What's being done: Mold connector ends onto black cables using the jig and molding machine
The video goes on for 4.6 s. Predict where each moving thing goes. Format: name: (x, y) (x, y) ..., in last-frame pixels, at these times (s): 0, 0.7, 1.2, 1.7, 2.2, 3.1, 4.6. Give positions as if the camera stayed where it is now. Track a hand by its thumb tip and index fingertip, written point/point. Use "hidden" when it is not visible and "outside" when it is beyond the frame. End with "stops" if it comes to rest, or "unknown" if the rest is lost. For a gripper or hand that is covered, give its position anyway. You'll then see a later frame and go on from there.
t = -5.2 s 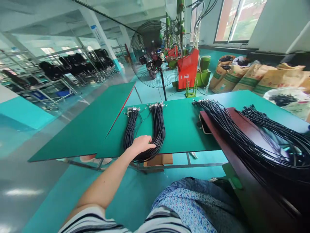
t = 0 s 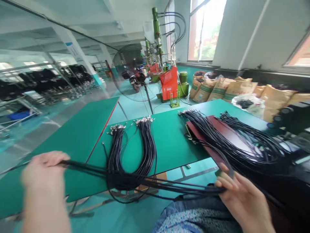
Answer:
small bunch of black cables with metal connectors: (140, 181) hidden hidden (277, 226) outside outside outside

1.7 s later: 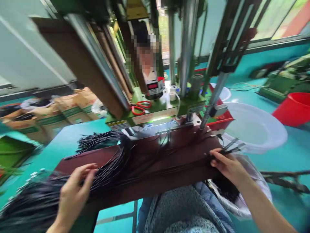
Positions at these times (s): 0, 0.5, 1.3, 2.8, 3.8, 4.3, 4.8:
small bunch of black cables with metal connectors: (155, 170) (167, 163) (159, 161) (157, 159) stops
left hand: (98, 173)/(98, 168) (203, 165)/(202, 163) (193, 160)/(192, 162) (99, 231)/outside unknown
right hand: (215, 154)/(215, 151) (220, 150)/(215, 149) (222, 150)/(217, 145) unknown

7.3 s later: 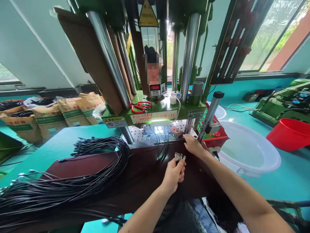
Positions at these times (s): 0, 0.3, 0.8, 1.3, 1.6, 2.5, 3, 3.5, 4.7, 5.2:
small bunch of black cables with metal connectors: (172, 201) (167, 205) (174, 211) (175, 211) (169, 210) (168, 209) (168, 211) (167, 211) (165, 214) (165, 216)
metal jig bar: (180, 138) (179, 149) (192, 158) (190, 158) (192, 158) (191, 158) (187, 159) (189, 159) (187, 162) (186, 166)
left hand: (186, 158)/(184, 164) (179, 160)/(178, 166) (198, 170)/(193, 175) (195, 169)/(192, 174) (182, 158)/(185, 162) (176, 154)/(178, 160) (186, 163)/(183, 167) (174, 154)/(176, 160) (173, 155)/(171, 160) (175, 159)/(173, 164)
right hand: (185, 142)/(181, 138) (188, 155)/(185, 153) (198, 161)/(191, 158) (195, 164)/(190, 158) (196, 162)/(192, 155) (196, 163)/(191, 156) (195, 164)/(189, 158) (196, 165)/(191, 158) (195, 167)/(189, 161) (192, 170)/(187, 162)

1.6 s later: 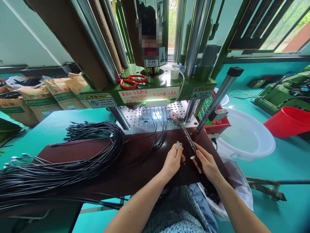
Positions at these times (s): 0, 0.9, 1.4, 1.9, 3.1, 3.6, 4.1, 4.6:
small bunch of black cables with metal connectors: (166, 194) (164, 193) (165, 195) (163, 196) (161, 198) (161, 200) (159, 199) (158, 200)
metal jig bar: (191, 146) (190, 145) (187, 146) (188, 146) (186, 149) (184, 153) stops
left hand: (181, 146)/(183, 149) (175, 142)/(177, 148) (185, 151)/(182, 154) (173, 141)/(174, 147) (171, 142)/(169, 147) (173, 146)/(171, 151) (163, 140)/(163, 147) (169, 142)/(168, 148)
right hand: (196, 150)/(192, 142) (196, 151)/(190, 144) (194, 152)/(188, 145) (195, 152)/(190, 145) (194, 155)/(188, 148) stops

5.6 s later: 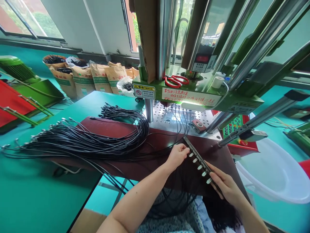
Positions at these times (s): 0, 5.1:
small bunch of black cables with metal connectors: (172, 202) (177, 178)
metal jig bar: (202, 164) (205, 149)
left hand: (190, 149)/(189, 154) (181, 178)/(182, 175)
right hand: (211, 173)/(204, 163) (227, 161)/(219, 155)

